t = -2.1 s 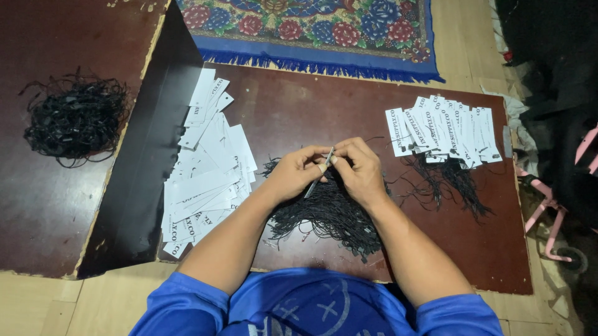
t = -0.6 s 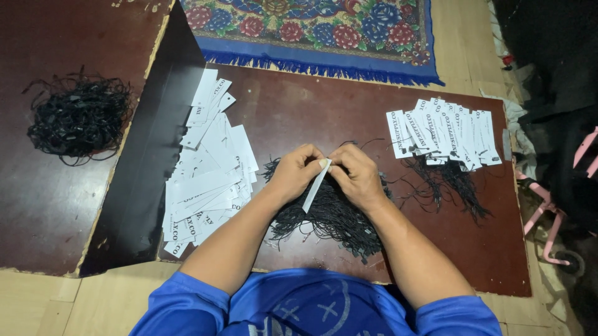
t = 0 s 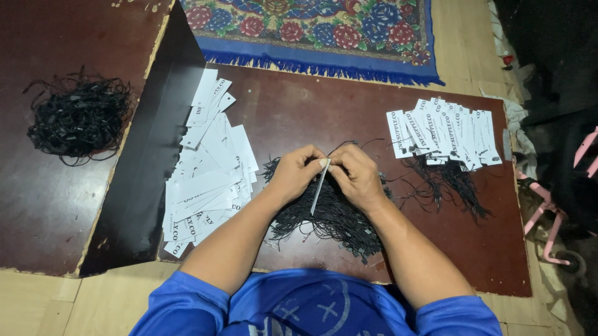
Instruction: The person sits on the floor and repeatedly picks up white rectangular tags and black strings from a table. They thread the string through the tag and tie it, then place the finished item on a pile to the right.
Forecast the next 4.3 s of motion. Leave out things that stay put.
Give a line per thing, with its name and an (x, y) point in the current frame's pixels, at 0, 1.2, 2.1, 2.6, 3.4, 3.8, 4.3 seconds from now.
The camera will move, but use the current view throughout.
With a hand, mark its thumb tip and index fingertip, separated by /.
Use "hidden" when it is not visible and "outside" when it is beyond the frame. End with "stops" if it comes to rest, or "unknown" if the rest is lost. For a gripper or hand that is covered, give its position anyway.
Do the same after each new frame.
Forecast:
white printed tag: (320, 187) (321, 190) (323, 193) (305, 172) (335, 128) (347, 120) (365, 112)
black string: (335, 159) (330, 161) (323, 163) (319, 153) (310, 143) (317, 143) (322, 142)
left hand: (324, 161)/(326, 162) (321, 160)/(322, 165) (317, 156)/(319, 162) (295, 141)/(296, 140) (270, 125)/(268, 130) (269, 125)/(265, 130) (273, 125)/(273, 131)
right hand: (328, 162)/(331, 165) (327, 164)/(328, 167) (325, 169)/(324, 164) (330, 165)/(332, 168) (346, 149)/(350, 153) (358, 144)/(360, 146) (368, 137)/(370, 139)

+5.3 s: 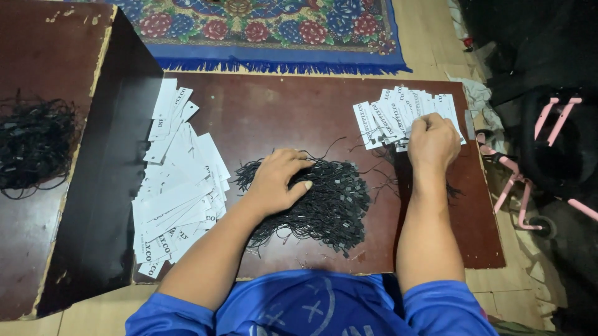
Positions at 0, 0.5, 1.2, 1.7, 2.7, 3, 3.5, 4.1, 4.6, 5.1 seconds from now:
black string: (331, 146) (331, 146) (325, 154) (320, 155) (331, 153) (333, 152) (332, 148) (331, 148) (321, 151) (312, 148)
left hand: (312, 184)/(311, 166) (309, 181)/(310, 166) (294, 163)/(298, 153) (284, 154)/(288, 146) (291, 160)/(296, 151) (295, 163)/(298, 153) (292, 161)/(296, 152) (284, 155)/(289, 146) (290, 166)/(297, 157) (279, 156)/(282, 151)
right hand: (421, 124)/(421, 125) (424, 116)/(422, 119) (342, 149)/(339, 145) (331, 154)/(328, 151) (346, 143)/(343, 138) (346, 144)/(346, 139) (354, 137)/(354, 132) (346, 139)/(351, 140) (339, 141)/(336, 141) (339, 145)/(335, 142)

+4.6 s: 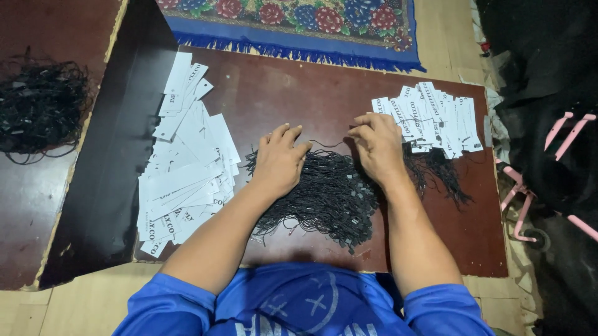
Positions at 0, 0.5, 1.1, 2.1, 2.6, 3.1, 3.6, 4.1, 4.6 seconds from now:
black string: (336, 144) (327, 140) (324, 131) (313, 126) (314, 139) (315, 140) (318, 141) (317, 140) (323, 137)
left hand: (302, 156)/(309, 148) (291, 145)/(294, 140) (280, 145)/(284, 131) (294, 148)/(298, 143) (287, 144)/(288, 136) (294, 149)/(296, 138) (297, 150)/(297, 141) (289, 144)/(286, 140) (298, 145)/(301, 134)
right hand: (354, 135)/(351, 135) (354, 139)/(350, 136) (349, 141)/(345, 137) (315, 164)/(311, 146) (320, 154)/(330, 145) (336, 146)/(334, 138) (335, 145)/(339, 143) (340, 146)/(344, 145) (347, 143)/(348, 135)

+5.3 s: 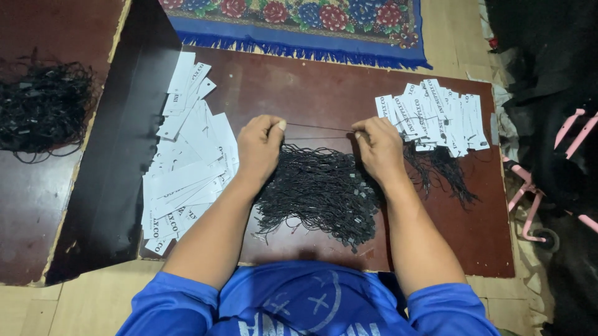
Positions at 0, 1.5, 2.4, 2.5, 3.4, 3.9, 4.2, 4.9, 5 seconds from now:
left hand: (282, 123)/(284, 126) (268, 119)/(268, 119) (298, 136)/(294, 140) (308, 144)/(304, 148) (317, 152)/(315, 157) (314, 152)/(315, 157) (316, 153)/(315, 158) (275, 122)/(274, 124) (269, 120)/(268, 120)
right hand: (359, 134)/(354, 129) (362, 133)/(357, 130) (338, 140)/(336, 133) (328, 151)/(327, 143) (320, 155)/(322, 157) (316, 159)/(320, 156) (319, 156)/(322, 157) (324, 152)/(328, 155) (325, 151)/(328, 154)

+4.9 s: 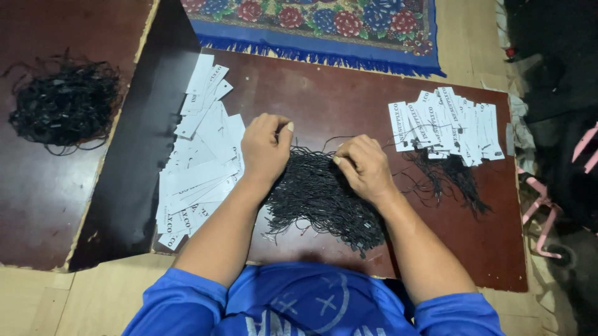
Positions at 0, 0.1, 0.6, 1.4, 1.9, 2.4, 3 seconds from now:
loose pile of white tags: (203, 157) (203, 157) (206, 157) (212, 148) (208, 151) (217, 147) (219, 149)
left hand: (289, 125)/(288, 126) (284, 122)/(283, 123) (237, 168)/(216, 127) (253, 193)/(227, 150) (248, 171)/(225, 151) (229, 98)/(199, 76) (231, 103)/(214, 98)

